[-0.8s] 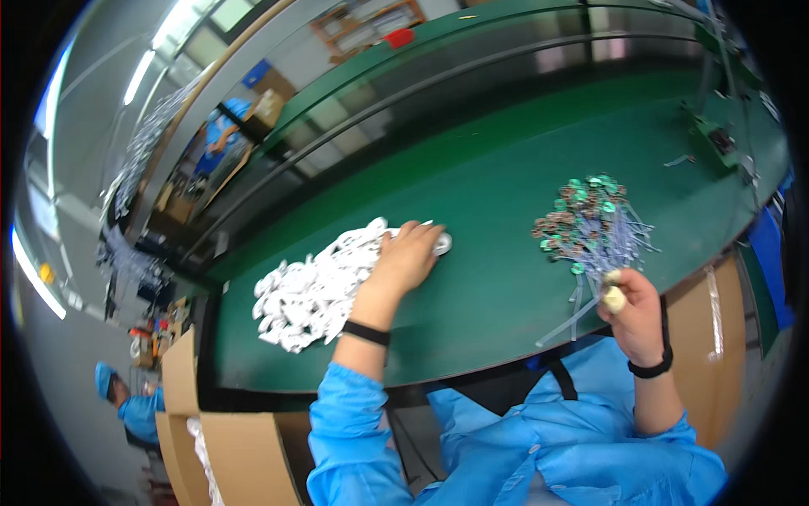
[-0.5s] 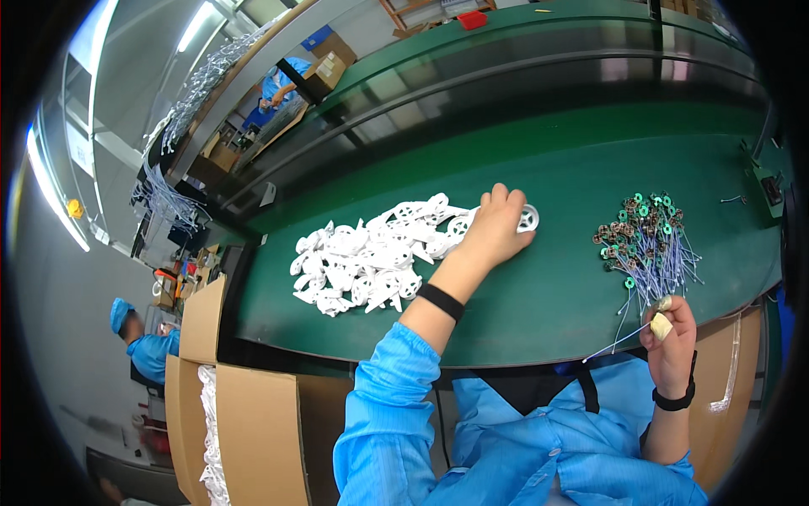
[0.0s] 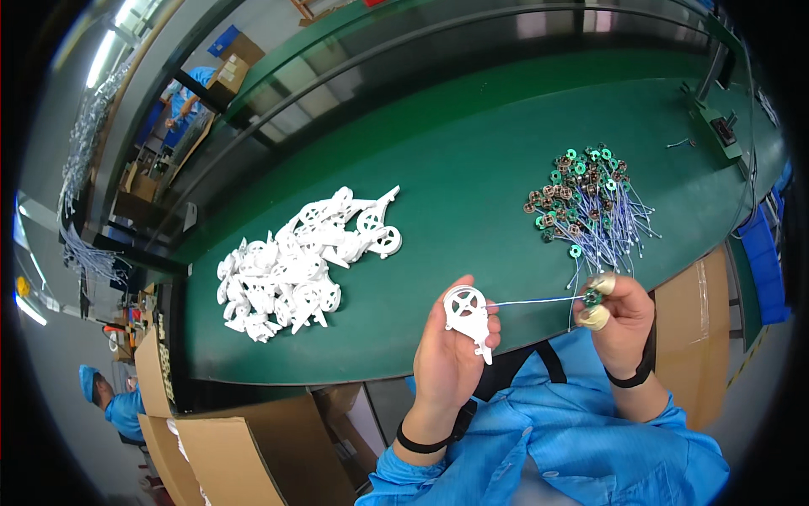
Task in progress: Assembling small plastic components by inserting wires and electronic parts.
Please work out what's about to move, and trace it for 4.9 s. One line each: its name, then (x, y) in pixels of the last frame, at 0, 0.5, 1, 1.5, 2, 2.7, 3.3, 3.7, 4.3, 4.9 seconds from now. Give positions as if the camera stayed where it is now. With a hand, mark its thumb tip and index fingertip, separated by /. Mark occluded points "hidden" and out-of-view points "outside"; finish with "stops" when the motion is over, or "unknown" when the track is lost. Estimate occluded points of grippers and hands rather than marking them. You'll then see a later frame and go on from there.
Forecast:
white plastic spoked housing: (466, 312) (480, 319) (506, 325) (517, 331) (516, 331) (510, 335) (497, 330) (498, 334) stops
green coil board with wire: (592, 299) (535, 325) (520, 327) (525, 328) (525, 330) (519, 334) (505, 329) (506, 336) (508, 342) (505, 336)
left hand: (431, 304)/(466, 279) (473, 326)/(471, 287) (499, 350)/(496, 301) (507, 347)/(515, 305) (530, 347)/(516, 315) (530, 354)/(511, 320) (495, 343)/(509, 323) (484, 347)/(510, 325) (525, 359)/(499, 323) (479, 338)/(515, 330)
right hand: (583, 313)/(593, 279) (529, 338)/(540, 313) (521, 340)/(527, 320) (537, 339)/(537, 328) (532, 342)/(535, 329) (527, 344)/(525, 331) (518, 342)/(516, 325) (520, 351)/(521, 332) (524, 349)/(521, 344) (521, 347)/(516, 332)

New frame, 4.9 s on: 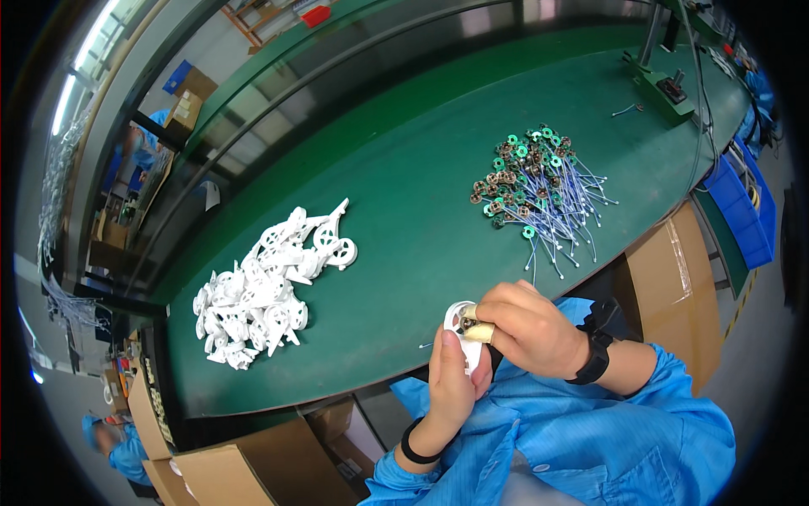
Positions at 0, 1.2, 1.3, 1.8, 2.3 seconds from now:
white plastic spoked housing: (460, 326) (458, 332) (459, 333) (455, 335) (450, 383)
left hand: (441, 330)/(478, 317) (484, 343)/(465, 314) (486, 344)/(465, 316) (480, 350)/(465, 320) (433, 394)/(460, 353)
right hand: (486, 332)/(477, 318) (484, 343)/(487, 341) (483, 344)/(488, 343) (491, 361)/(486, 349) (488, 412)/(484, 400)

